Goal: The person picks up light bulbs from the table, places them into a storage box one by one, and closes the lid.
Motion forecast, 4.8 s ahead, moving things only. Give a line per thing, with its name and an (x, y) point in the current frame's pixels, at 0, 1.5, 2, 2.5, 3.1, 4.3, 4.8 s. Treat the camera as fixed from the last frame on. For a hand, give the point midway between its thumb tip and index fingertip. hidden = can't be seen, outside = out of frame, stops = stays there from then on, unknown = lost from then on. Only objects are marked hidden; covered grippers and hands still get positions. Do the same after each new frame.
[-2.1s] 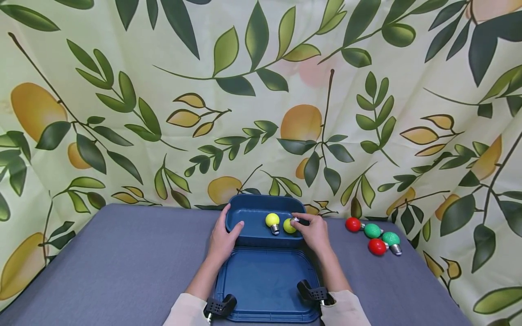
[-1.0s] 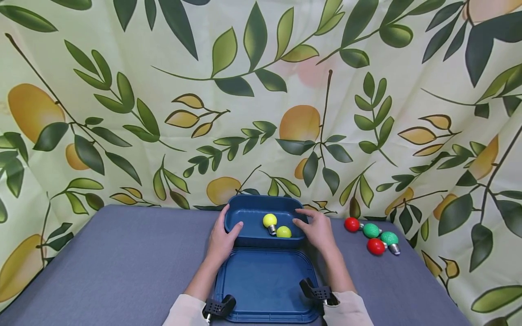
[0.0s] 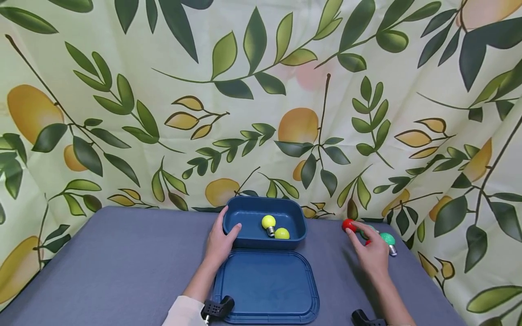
red light bulb: (368, 243) (373, 250) (366, 249) (361, 248) (359, 249) stops
right hand: (353, 229) (369, 248) (362, 246) (354, 245) (351, 244) (348, 247) (346, 245)

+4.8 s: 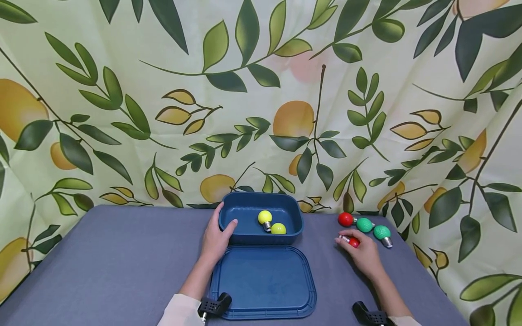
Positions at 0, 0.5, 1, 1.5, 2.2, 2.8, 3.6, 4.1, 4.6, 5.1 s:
red light bulb: (352, 241) (350, 230) (326, 214) (301, 202) (291, 213) (290, 217) (287, 213) (283, 218) stops
right hand: (342, 239) (340, 226) (318, 206) (301, 192) (292, 205) (294, 212) (291, 214) (287, 219) stops

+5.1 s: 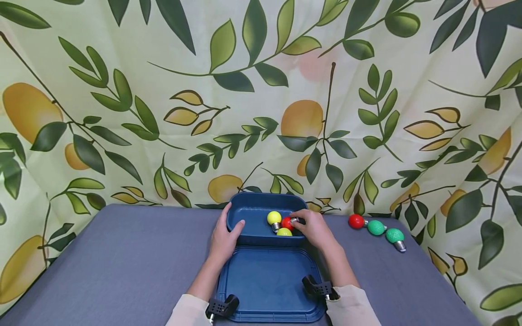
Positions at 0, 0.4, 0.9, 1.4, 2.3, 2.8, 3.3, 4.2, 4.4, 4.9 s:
red light bulb: (356, 221) (356, 221) (356, 221) (356, 221) (356, 221) (354, 220) (353, 219) (343, 223) (341, 223) (338, 224)
right hand: (293, 222) (293, 222) (293, 222) (304, 212) (338, 215) (350, 215) (351, 216) (342, 218) (340, 220) (338, 221)

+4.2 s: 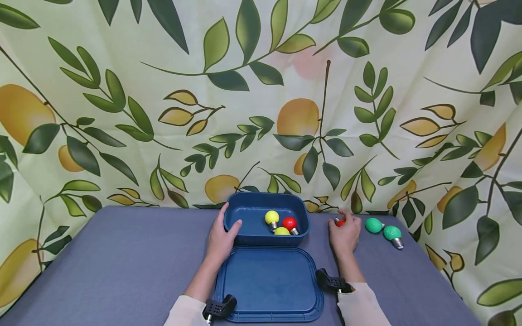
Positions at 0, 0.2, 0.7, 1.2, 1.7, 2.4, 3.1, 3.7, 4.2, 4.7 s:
red light bulb: (340, 221) (338, 222) (336, 222) (335, 220) (337, 219) (329, 215) (314, 205) (299, 209) (296, 212) (296, 214)
right hand: (340, 217) (338, 219) (335, 220) (332, 216) (334, 211) (335, 201) (324, 193) (306, 203) (303, 206) (300, 209)

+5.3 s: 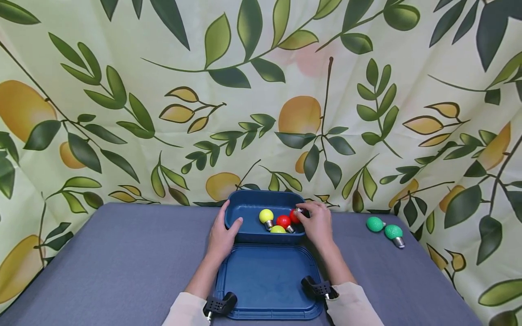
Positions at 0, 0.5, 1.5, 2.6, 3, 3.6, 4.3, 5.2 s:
green light bulb: (375, 224) (375, 224) (375, 224) (373, 224) (373, 224) (367, 227) (360, 226) (359, 227)
right hand: (299, 210) (299, 213) (322, 201) (360, 216) (367, 219) (365, 223) (365, 223) (360, 225)

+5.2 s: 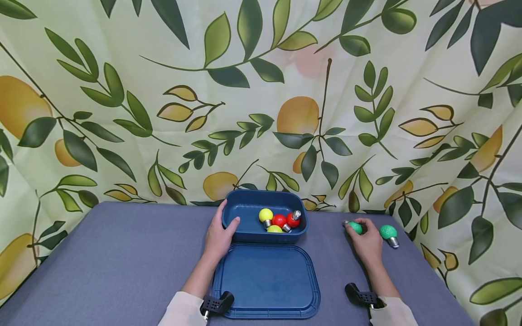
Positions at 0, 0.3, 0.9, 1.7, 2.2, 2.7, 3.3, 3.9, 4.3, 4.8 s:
green light bulb: (355, 227) (353, 229) (351, 230) (353, 231) (350, 233) (348, 233) (349, 231) (346, 219) (339, 212) (322, 196)
right hand: (356, 225) (354, 224) (348, 228) (349, 226) (352, 222) (355, 222) (357, 217) (353, 208) (346, 201) (329, 185)

